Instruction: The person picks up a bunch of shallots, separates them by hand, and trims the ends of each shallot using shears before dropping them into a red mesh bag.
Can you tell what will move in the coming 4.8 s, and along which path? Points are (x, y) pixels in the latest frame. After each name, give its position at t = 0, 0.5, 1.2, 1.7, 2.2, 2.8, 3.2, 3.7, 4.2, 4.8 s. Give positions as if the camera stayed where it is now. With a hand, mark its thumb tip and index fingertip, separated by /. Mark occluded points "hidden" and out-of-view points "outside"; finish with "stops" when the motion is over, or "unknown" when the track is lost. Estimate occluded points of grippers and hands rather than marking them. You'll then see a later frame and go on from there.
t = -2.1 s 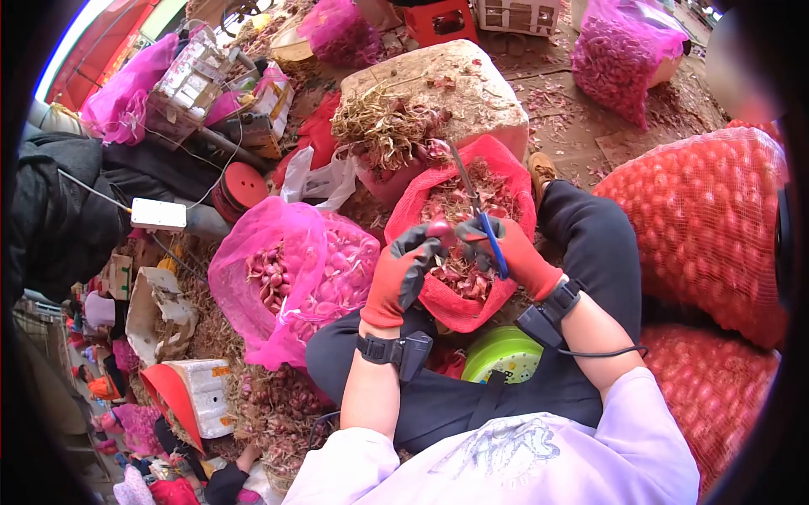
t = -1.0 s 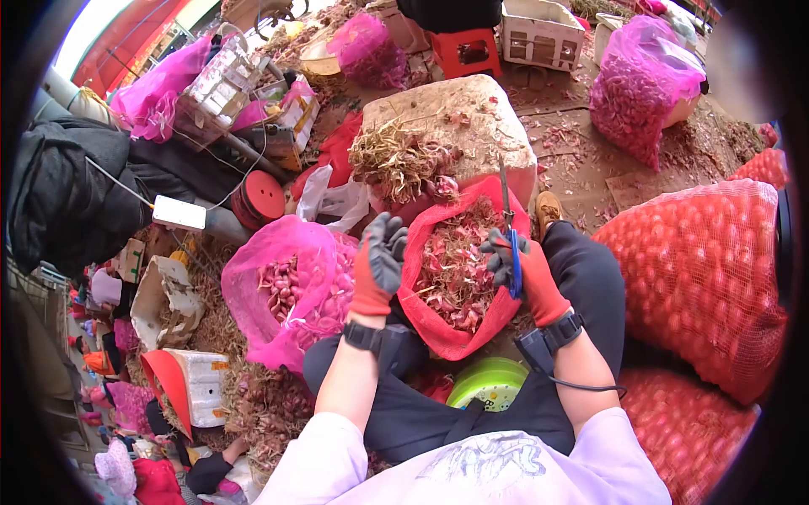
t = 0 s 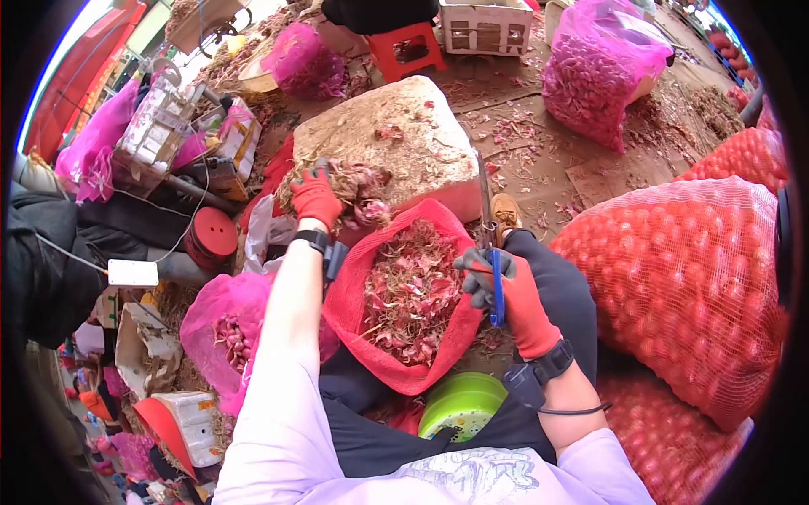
blue-handled shears: (492, 242) (499, 235) (484, 244) (477, 242) (450, 265) (369, 220) (363, 212) (361, 216) (401, 296) (409, 292)
bunch of shallots with dry stalks: (344, 192) (343, 118) (364, 190) (378, 179) (377, 168) stops
elongated pink shallot: hidden hidden hidden hidden (342, 216) (316, 213) (320, 213) (318, 215) (381, 321) (393, 313)
left hand: (337, 204)/(319, 167) (299, 135)/(301, 128) (323, 200)/(336, 197) (340, 200)/(322, 183) (346, 210)/(347, 207) (308, 200)/(317, 205) (312, 207)/(318, 207) (309, 208)/(319, 207) (389, 331)/(391, 307) (382, 313)/(391, 300)
right hand: (474, 263)/(463, 263) (485, 251)/(472, 253) (469, 258)/(461, 264) (464, 262)/(457, 263) (440, 283)/(452, 270) (354, 220)/(367, 245) (353, 214)/(369, 244) (349, 223)/(372, 242) (397, 329)/(396, 327) (401, 312)/(407, 309)

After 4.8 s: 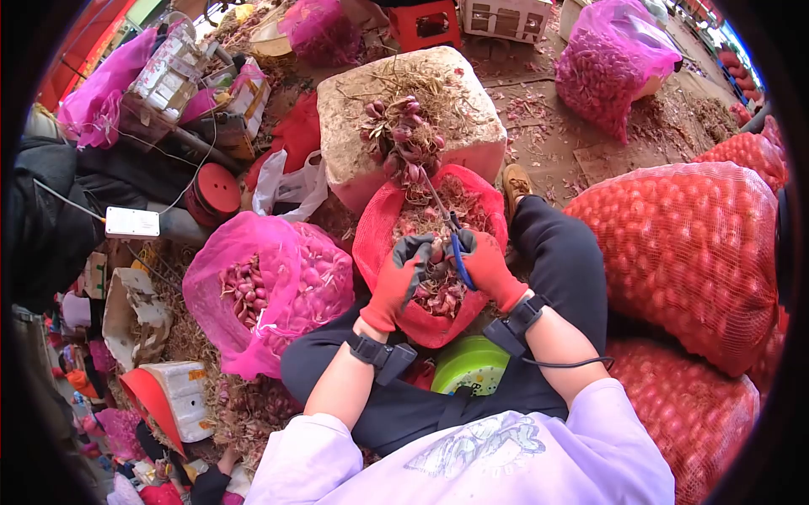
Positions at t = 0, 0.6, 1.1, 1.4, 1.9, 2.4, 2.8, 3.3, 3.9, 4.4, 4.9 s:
blue-handled shears: (451, 230) (456, 231) (454, 231) (449, 233) (445, 238) (451, 239) (452, 239) (460, 231) (467, 229) (458, 230) (475, 220)
elongated pink shallot: (434, 251) (418, 255) (418, 253) (394, 238) (423, 250) (416, 253) (417, 254) (424, 255) (436, 252) stops
left hand: (424, 250)/(430, 241) (397, 244)/(416, 248) (421, 243)/(428, 252) (398, 235)/(406, 234) (409, 258)/(407, 244) (397, 252)/(405, 244) (403, 248)/(414, 244) (409, 245)/(422, 247) (398, 239)/(406, 234) (430, 269)/(431, 247) (434, 261)/(435, 242)
right hand: (444, 249)/(447, 248) (440, 256)/(436, 244) (437, 261)/(438, 255) (445, 253)/(451, 246) (435, 259)/(433, 253) (435, 261)/(430, 254) (431, 267)/(429, 257) (444, 255)/(437, 245) (445, 247)/(443, 240) (448, 249)/(449, 249) (460, 239)/(455, 238)

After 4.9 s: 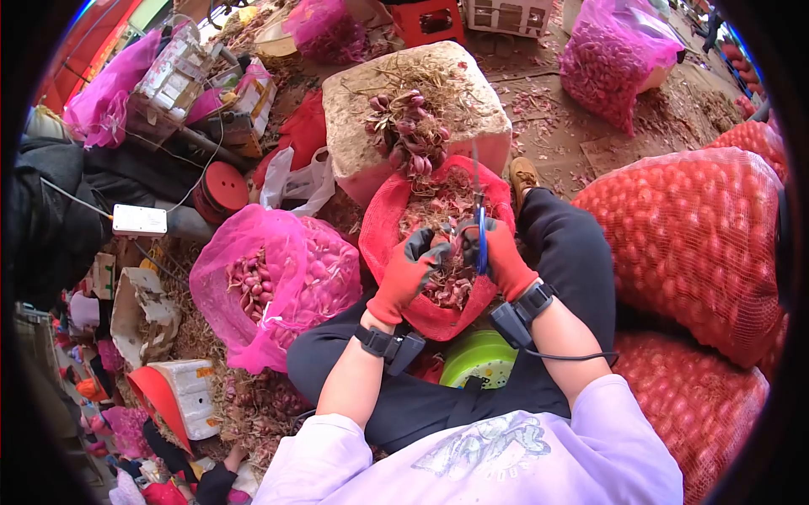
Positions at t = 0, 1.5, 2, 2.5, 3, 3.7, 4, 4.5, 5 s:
blue-handled shears: (480, 208) (462, 215) (473, 210) (441, 247) (450, 248) (464, 239) (456, 245) stops
elongated pink shallot: (440, 241) (420, 223) (434, 244) (399, 233) (404, 232) (403, 223) (403, 227) (391, 219) (391, 217)
left hand: (440, 250)/(441, 231) (423, 236)/(423, 209) (428, 238)/(435, 233) (387, 225)/(397, 217) (397, 230)/(403, 220) (398, 228)/(405, 219) (387, 223)/(396, 218) (386, 220)/(388, 209) (390, 224)/(390, 210)
right hand: (466, 228)/(461, 227) (449, 241)/(446, 230) (461, 231)/(452, 229) (433, 272)/(457, 246) (450, 263)/(462, 252) (460, 253)/(481, 249) (453, 264)/(476, 247) stops

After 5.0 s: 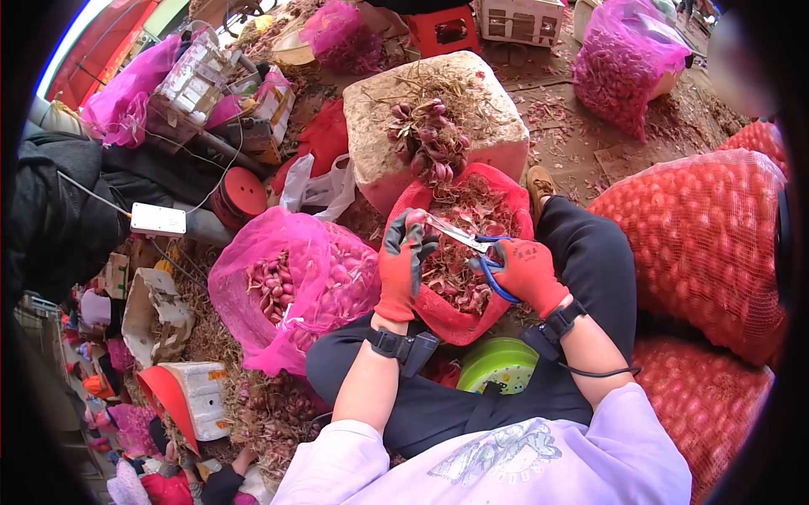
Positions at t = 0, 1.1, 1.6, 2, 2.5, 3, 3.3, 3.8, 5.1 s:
blue-handled shears: (478, 249) (479, 246) (477, 248) (477, 249) (486, 237) (503, 220) (502, 215) (469, 187) (430, 163)
elongated pink shallot: (416, 221) (426, 225) (424, 226) (421, 224) (254, 248) hidden hidden hidden hidden
small cluster of shallot bulbs: hidden hidden hidden hidden hidden hidden hidden (392, 151) (383, 170)
left hand: (415, 227)/(415, 214) (432, 238)/(419, 209) (433, 238)/(415, 208) (429, 235)/(412, 207) (264, 258)/(278, 233) (397, 160)/(393, 156) (407, 152)/(389, 149) (394, 150)/(394, 145) (379, 163)/(378, 160)
right hand: (475, 269)/(500, 254) (482, 263)/(496, 256) (475, 268)/(499, 262) (475, 269)/(492, 268) (479, 253)/(487, 253) (508, 236)/(525, 227) (506, 235)/(525, 224) (467, 201)/(463, 213) (424, 168)/(438, 188)

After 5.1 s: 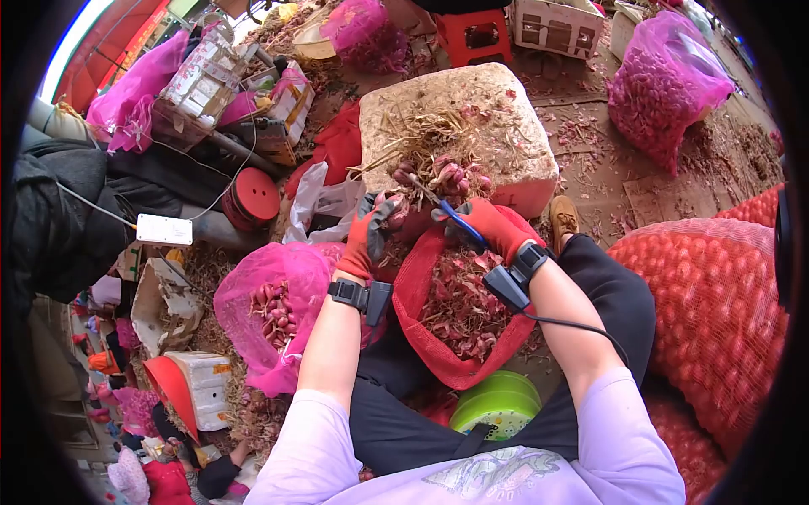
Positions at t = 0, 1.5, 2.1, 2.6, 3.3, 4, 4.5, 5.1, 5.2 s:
blue-handled shears: (445, 208) (442, 238) (432, 158) (479, 299) (488, 286) (489, 298) (504, 287) (497, 292) (504, 310)
bunch of shallots with dry stalks: (436, 160) (430, 177) (434, 146) (442, 173) stops
small cluster of shallot bulbs: (393, 208) (379, 219) (376, 208) (463, 328) (469, 315) (457, 314) (464, 311) (438, 304) (423, 298)
left hand: (389, 201)/(389, 196) (361, 207)/(376, 211) (358, 211)/(366, 193) (444, 310)/(466, 301) (463, 310)/(470, 295) (450, 306)/(464, 303) (453, 302)/(460, 301) (416, 286)/(447, 294) (401, 283)/(436, 290)
right hand: (437, 217)/(451, 235) (433, 243)/(437, 268) (431, 165)/(455, 173) (470, 319)/(470, 316) (485, 301)/(479, 309) (475, 322)/(467, 318) (490, 310)/(484, 305) (498, 313)/(521, 295) (492, 331)/(518, 319)

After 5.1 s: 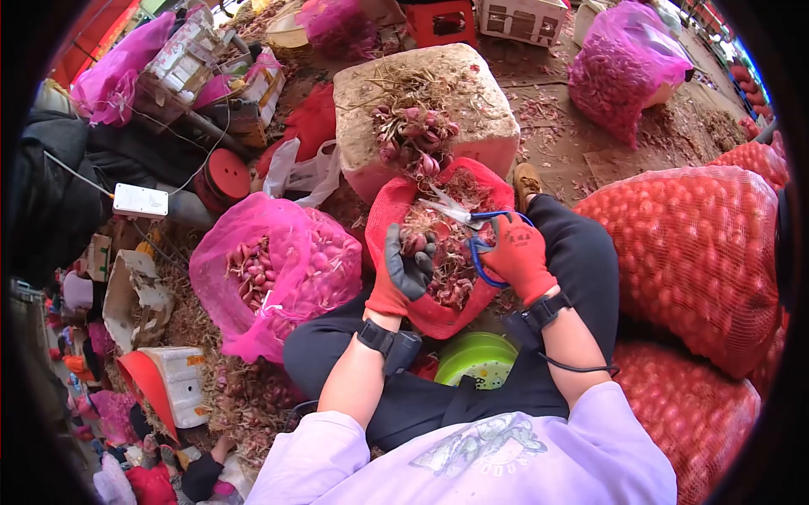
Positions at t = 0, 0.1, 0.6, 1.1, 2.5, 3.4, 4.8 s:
blue-handled shears: (471, 223) (481, 238) (464, 258) (463, 254) (471, 257) (468, 262) (462, 260)
small cluster of shallot bulbs: (416, 241) (401, 235) (399, 225) (419, 242) (410, 229) (413, 241) (414, 234)
left hand: (394, 225)/(424, 232) (379, 221)/(413, 227) (372, 218)/(391, 220) (411, 239)/(419, 228) (387, 224)/(405, 211) (394, 225)/(418, 229) (393, 218)/(409, 228)
right hand: (474, 242)/(495, 226) (471, 257)/(494, 249) (462, 282)/(483, 267) (462, 280)/(486, 255) (478, 277)/(496, 262) (462, 274)/(479, 276) (462, 277)/(479, 275)

